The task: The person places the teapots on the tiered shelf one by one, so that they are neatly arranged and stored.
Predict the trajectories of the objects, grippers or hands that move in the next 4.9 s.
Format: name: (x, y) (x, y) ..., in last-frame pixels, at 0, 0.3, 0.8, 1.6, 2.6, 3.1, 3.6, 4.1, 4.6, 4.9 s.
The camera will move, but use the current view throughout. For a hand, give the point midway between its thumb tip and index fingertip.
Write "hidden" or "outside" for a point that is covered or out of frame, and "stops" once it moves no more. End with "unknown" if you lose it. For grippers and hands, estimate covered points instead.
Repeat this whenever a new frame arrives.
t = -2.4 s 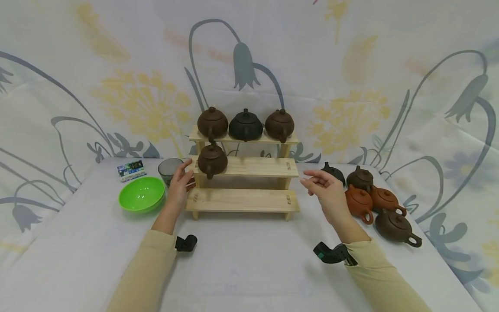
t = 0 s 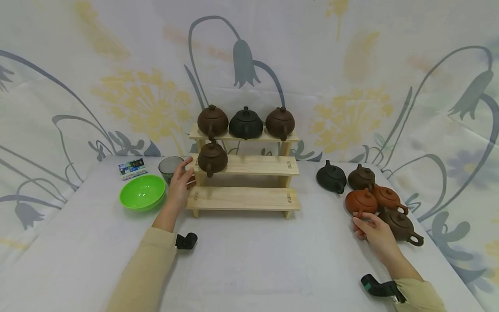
round red clay teapot: (361, 202) (360, 202) (347, 197) (310, 179) (261, 167) (249, 160) stops
right hand: (356, 216) (354, 215) (344, 211) (311, 198) (262, 186) (250, 177) (245, 177) (259, 180) (288, 186) (306, 189)

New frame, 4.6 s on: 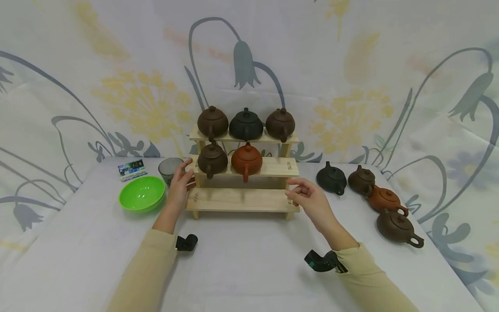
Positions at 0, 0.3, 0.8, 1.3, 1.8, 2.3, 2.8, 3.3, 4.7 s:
wide brown clay teapot: (395, 226) (395, 226) (395, 226) (395, 226) (395, 226) (395, 226) (395, 226) (393, 226) (326, 187)
right hand: (288, 188) (307, 190) (340, 194) (373, 205) (400, 221) (412, 230) (409, 238) (391, 243) (330, 205)

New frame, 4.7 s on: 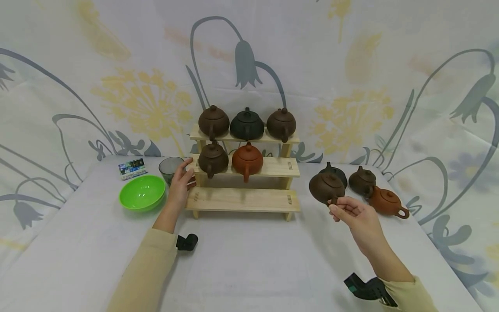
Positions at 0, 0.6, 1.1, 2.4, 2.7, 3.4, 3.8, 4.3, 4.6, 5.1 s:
wide brown clay teapot: (327, 187) (297, 172) (284, 164) (278, 161) stops
black clay teapot: (336, 174) (336, 174) (336, 174) (336, 174) (336, 174) (336, 174) (336, 174) (332, 180) (332, 181) (327, 188)
right hand: (331, 205) (303, 189) (289, 179) (307, 180) (321, 181) (343, 188) (345, 190) (337, 193) (330, 195) (331, 198)

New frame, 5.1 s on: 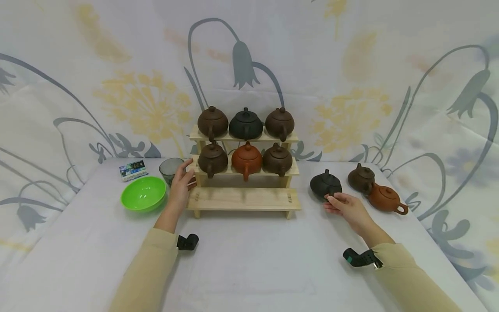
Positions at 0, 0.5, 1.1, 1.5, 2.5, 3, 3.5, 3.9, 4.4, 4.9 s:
black clay teapot: (326, 185) (319, 194) (291, 207) (266, 208) (225, 201) (215, 193) stops
right hand: (330, 196) (324, 212) (300, 229) (277, 230) (230, 221) (213, 215) (217, 213) (243, 211) (275, 208) (307, 202)

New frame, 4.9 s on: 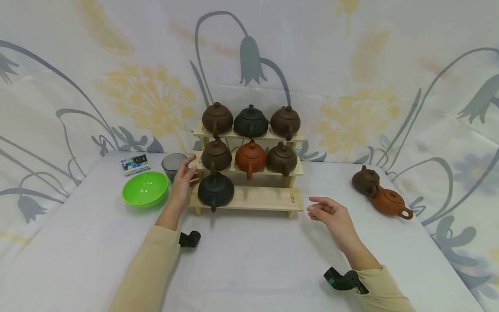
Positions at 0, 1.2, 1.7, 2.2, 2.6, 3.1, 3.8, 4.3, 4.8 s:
squat orange clay teapot: (388, 202) (388, 202) (388, 202) (388, 203) (389, 207) (371, 207) (338, 199) (307, 200) (280, 202)
right hand: (310, 203) (383, 209) (403, 211) (394, 217) (383, 219) (373, 220) (338, 217) (311, 220) (284, 222)

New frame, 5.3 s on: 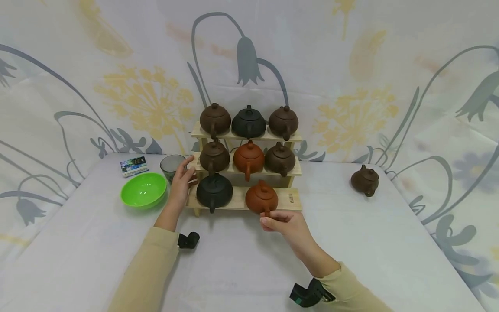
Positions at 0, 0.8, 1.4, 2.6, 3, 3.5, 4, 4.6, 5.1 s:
squat orange clay teapot: (261, 198) (248, 193) stops
small brown clay teapot: (364, 180) (364, 180) (364, 180) (364, 180) (364, 180) (364, 180) (364, 181) (350, 180) (329, 184)
right hand: (264, 217) (245, 212) (268, 212) (338, 198) (356, 193) (369, 194) (362, 194) (349, 195) (331, 202)

